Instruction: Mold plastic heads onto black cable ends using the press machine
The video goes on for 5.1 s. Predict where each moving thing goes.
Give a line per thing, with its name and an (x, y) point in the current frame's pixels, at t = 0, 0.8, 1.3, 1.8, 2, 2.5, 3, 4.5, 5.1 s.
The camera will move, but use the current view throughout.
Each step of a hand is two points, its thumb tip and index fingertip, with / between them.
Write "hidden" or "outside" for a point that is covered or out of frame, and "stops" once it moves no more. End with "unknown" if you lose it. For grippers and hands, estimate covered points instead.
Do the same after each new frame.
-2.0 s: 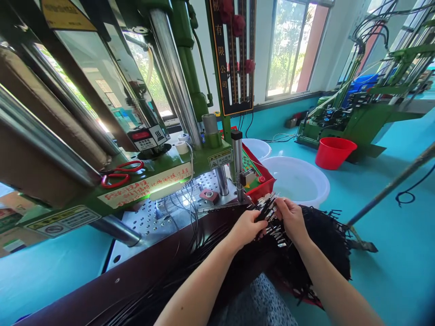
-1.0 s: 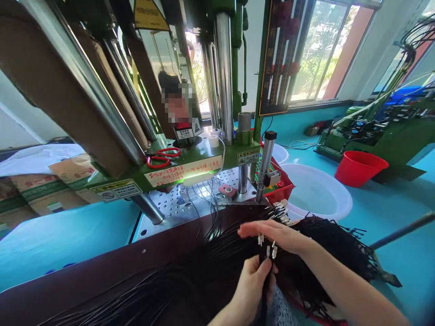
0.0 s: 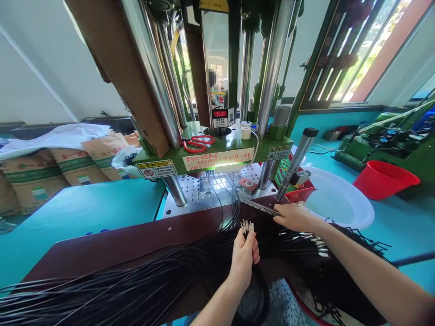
bunch of black cables: (249, 246) (279, 258) (275, 261) (277, 263) (277, 267) (278, 264) (276, 266) (269, 260) (265, 264)
slotted metal jig bar: (262, 208) (276, 222) (282, 224) (271, 220) (269, 222) (273, 220) (272, 223) (269, 226) (263, 230)
left hand: (255, 228)/(253, 236) (289, 247)/(279, 254) (271, 232)/(271, 240) (282, 246)/(274, 249) (272, 238)/(269, 246) (279, 236)/(273, 245) (265, 227)/(266, 237) (259, 224)/(256, 232) (255, 221)/(253, 234)
right hand: (277, 217)/(277, 218) (288, 239)/(277, 229) (293, 238)/(282, 227) (286, 242)/(274, 230) (286, 243)/(273, 233) (290, 242)/(277, 232) (288, 242)/(276, 232) (287, 243)/(274, 234) (283, 249)/(270, 238)

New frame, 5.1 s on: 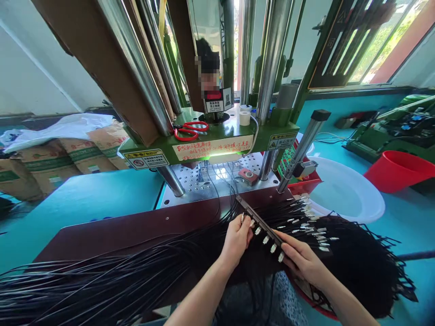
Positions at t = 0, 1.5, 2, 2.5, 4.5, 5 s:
bunch of black cables: (258, 261) (255, 238) (251, 231) stops
slotted metal jig bar: (260, 223) (263, 214) stops
bunch of black cables with molded heads: (229, 201) (229, 201) (231, 188) (232, 189) (237, 201) (86, 208)
slotted metal jig bar: hidden hidden hidden (231, 174) (228, 174) (243, 187)
left hand: (252, 215)/(249, 227) (217, 183)/(210, 177) (229, 178)/(230, 176) (229, 180)/(231, 177) (239, 192)/(241, 200) (22, 203)/(20, 209)
right hand: (281, 244)/(268, 231) (276, 225)/(276, 227) unknown

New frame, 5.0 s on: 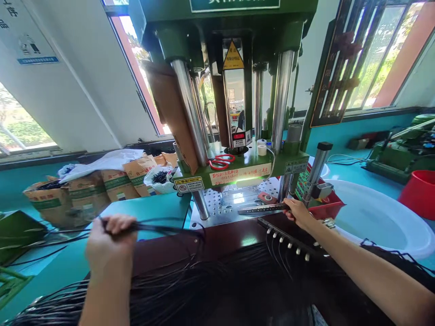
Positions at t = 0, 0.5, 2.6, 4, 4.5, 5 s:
bunch of black cables: (280, 258) (280, 258) (256, 216) stops
slotted metal jig bar: (289, 237) (289, 237) (253, 199) (247, 197) stops
bunch of black cables with molded heads: (139, 227) (159, 216) stops
left hand: (110, 219)/(111, 223) (140, 216)/(143, 221) (238, 191)/(241, 193) (236, 192)/(239, 193) (242, 190)/(241, 192) (241, 189)/(242, 192)
right hand: (283, 200)/(282, 204) (292, 221)/(286, 217) unknown

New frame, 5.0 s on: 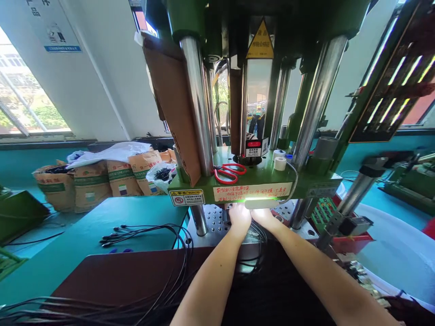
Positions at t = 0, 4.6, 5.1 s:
bunch of black cables: (258, 239) (272, 256) (272, 256)
right hand: (245, 202)/(243, 202) outside outside

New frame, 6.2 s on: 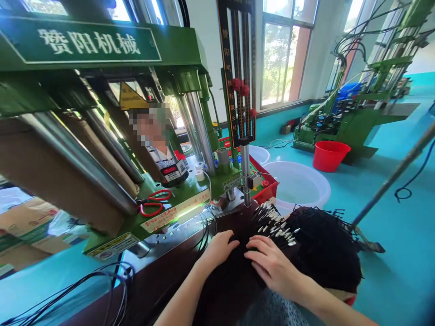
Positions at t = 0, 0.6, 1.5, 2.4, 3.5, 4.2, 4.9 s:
slotted metal jig bar: (230, 211) (230, 211) (230, 211) (230, 211) (230, 211) (225, 212) (247, 235)
bunch of black cables: hidden hidden (252, 220) (250, 222) (262, 287) (217, 274) (230, 274)
left hand: (236, 241)/(234, 239) (226, 238)/(226, 239) (239, 238)/(236, 244) (239, 233)/(237, 247) (265, 269)/(270, 281) (222, 257)/(225, 266) unknown
right hand: (257, 262)/(244, 258) (242, 260)/(235, 258) (272, 203)/(265, 197) (270, 197)/(263, 188) (240, 266)/(222, 255) (234, 214)/(227, 213) (259, 244)/(251, 235)

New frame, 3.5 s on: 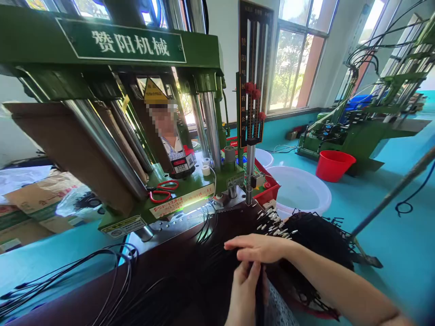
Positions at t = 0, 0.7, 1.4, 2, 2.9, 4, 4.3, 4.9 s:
slotted metal jig bar: (230, 208) (225, 208) (244, 231) (241, 230) (245, 229) (242, 228) (236, 232) (237, 234)
bunch of black cables: (257, 276) (216, 261) (228, 263) (239, 264) (228, 261) (226, 263) (232, 266) (233, 271)
left hand: (261, 260)/(264, 273) (221, 246)/(223, 256) unknown
right hand: (238, 253)/(222, 243) (235, 210)/(228, 208) (257, 239)/(250, 230) (253, 243)/(247, 234) (257, 242)/(250, 233) (256, 244)/(250, 233) (255, 249)/(248, 239) (255, 249)/(247, 239)

